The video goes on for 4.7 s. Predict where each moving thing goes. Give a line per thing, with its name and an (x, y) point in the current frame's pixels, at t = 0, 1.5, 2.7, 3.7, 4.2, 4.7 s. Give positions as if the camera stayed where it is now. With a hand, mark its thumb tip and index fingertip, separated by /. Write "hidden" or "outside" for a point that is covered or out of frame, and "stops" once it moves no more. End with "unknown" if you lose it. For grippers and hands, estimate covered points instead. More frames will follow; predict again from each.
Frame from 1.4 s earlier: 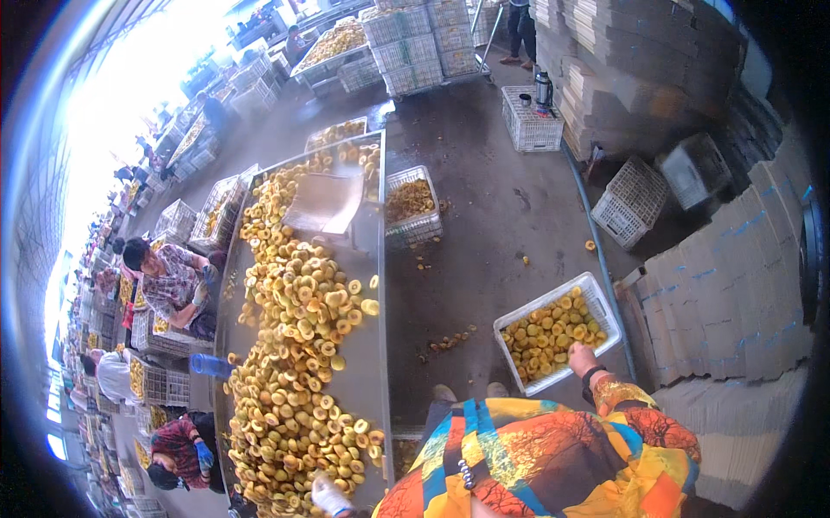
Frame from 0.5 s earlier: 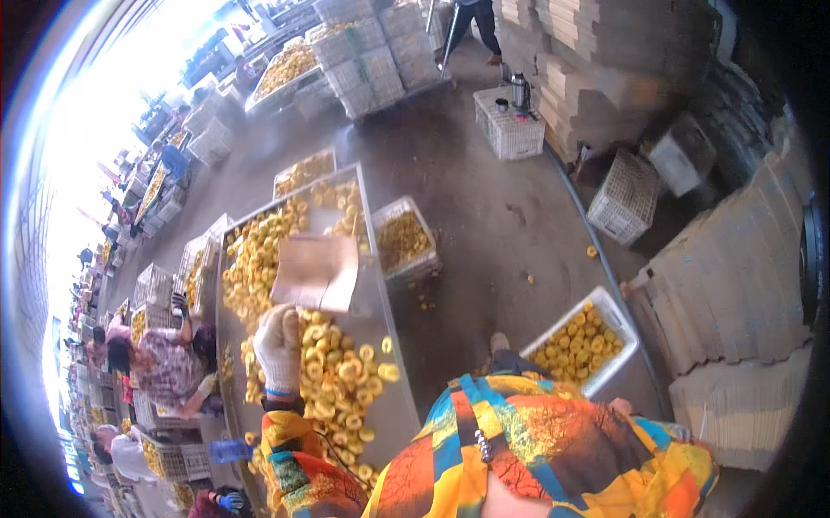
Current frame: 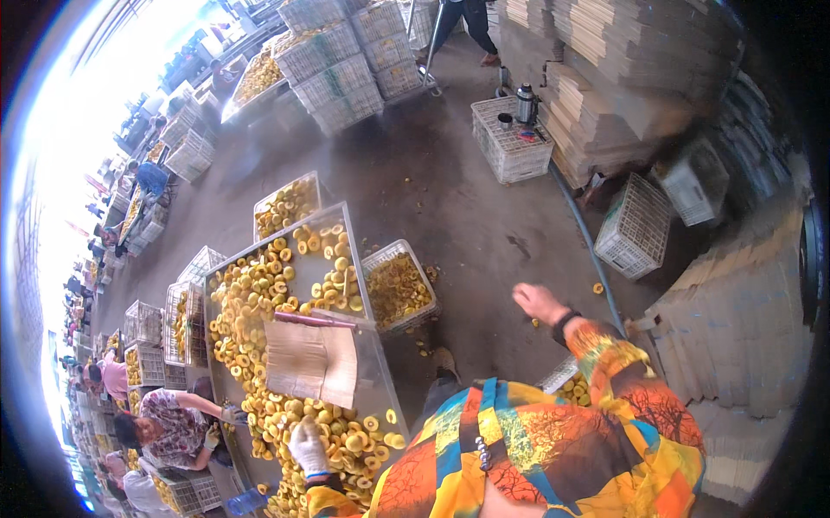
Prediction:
left hand: (308, 420)/(316, 424) (347, 159)/(350, 168) (349, 95)/(350, 102) (350, 64)/(343, 68) (297, 58)/(287, 63) (332, 103)/(332, 111)
right hand: (516, 295)/(517, 292) (474, 144)/(479, 147) (452, 88)/(454, 90) (426, 64)/(428, 65) (448, 74)/(450, 75) (428, 69)/(430, 69)

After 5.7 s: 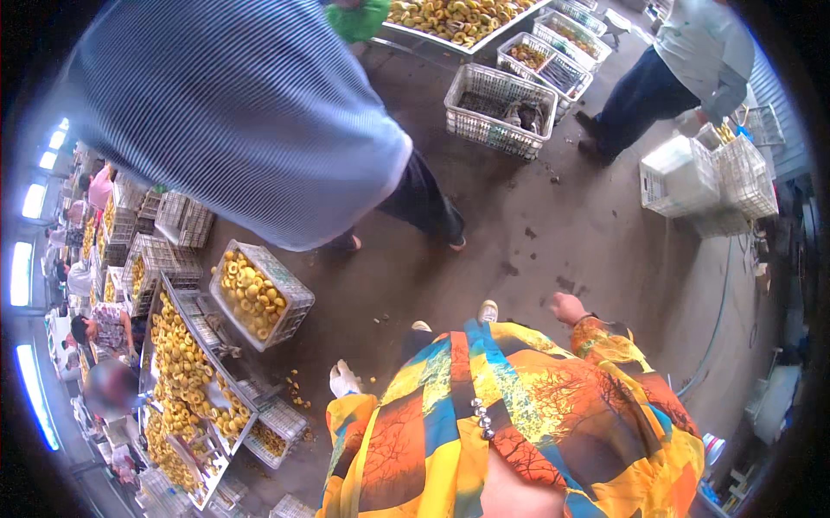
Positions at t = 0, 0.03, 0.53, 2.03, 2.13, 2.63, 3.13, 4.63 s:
cart stacked with white crates of peaches: (289, 123) (289, 123) (289, 123) (289, 123) (289, 123) (289, 123) outside outside
left hand: (341, 358)/(341, 360) (343, 357)/(342, 359) (335, 313)/(334, 314) (222, 38)/(209, 42) (218, 38)/(205, 42) outside outside outside
right hand: (552, 308)/(553, 305) (547, 302)/(549, 297) (530, 267)/(534, 264) (440, 50)/(445, 52) (411, 26)/(415, 26) outside outside outside

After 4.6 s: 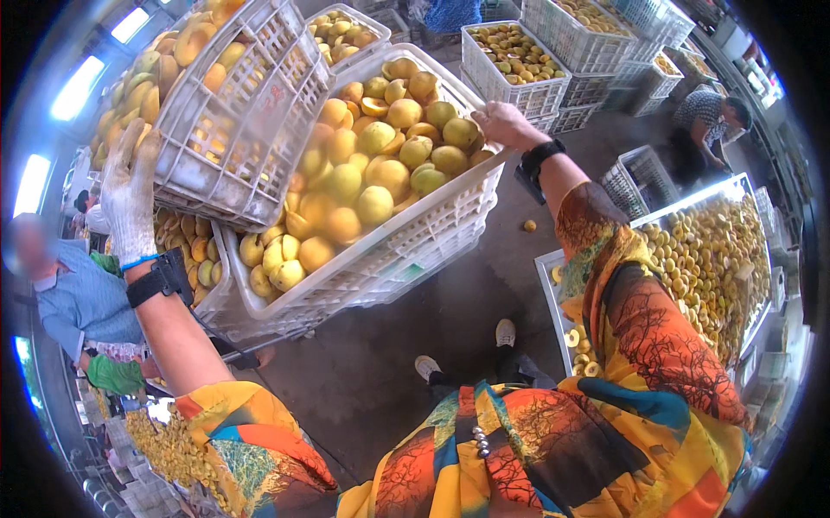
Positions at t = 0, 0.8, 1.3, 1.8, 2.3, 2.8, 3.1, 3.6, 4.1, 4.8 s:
cart stacked with white crates of peaches: (309, 188) (326, 152) (324, 158) (335, 177) (343, 178) (342, 142) (349, 128) (348, 113) (380, 85) (357, 98)
left hand: (152, 139)/(137, 124) (397, 251)/(392, 251) (369, 295)/(350, 286) (378, 346)/(352, 352) (300, 336)/(287, 332) (232, 281)/(232, 279) (220, 255)/(219, 256) (210, 236)/(211, 236) (216, 194)/(217, 198) (212, 198)/(212, 200)
right hand: (471, 115)/(483, 123) (495, 204)/(506, 210) outside (485, 19)/(499, 31) (497, 34)/(511, 42) (506, 57)/(523, 67) (505, 61)/(521, 72) (408, 107)/(410, 81) (428, 66)/(433, 54) (371, 105)/(377, 103)

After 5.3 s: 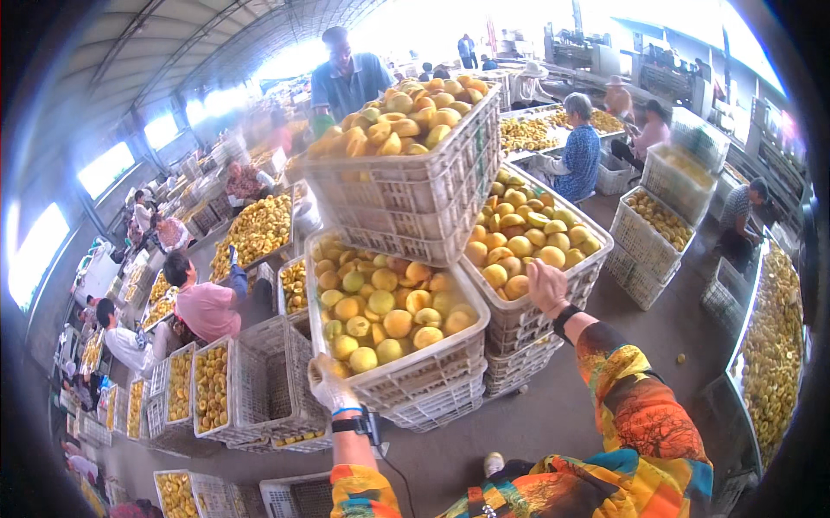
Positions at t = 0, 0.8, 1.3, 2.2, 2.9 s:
cart stacked with white crates of peaches: (434, 259) (435, 254) (428, 244) (426, 234) (424, 240)
left hand: (322, 356)/(323, 354) (334, 314)/(338, 316) (331, 299)/(337, 300) (341, 287)/(343, 291) (347, 291)/(349, 293)
right hand: (532, 265)/(534, 267) (535, 248)/(539, 243) (524, 241)/(528, 242) (522, 235)/(526, 233) (524, 240)/(531, 235)

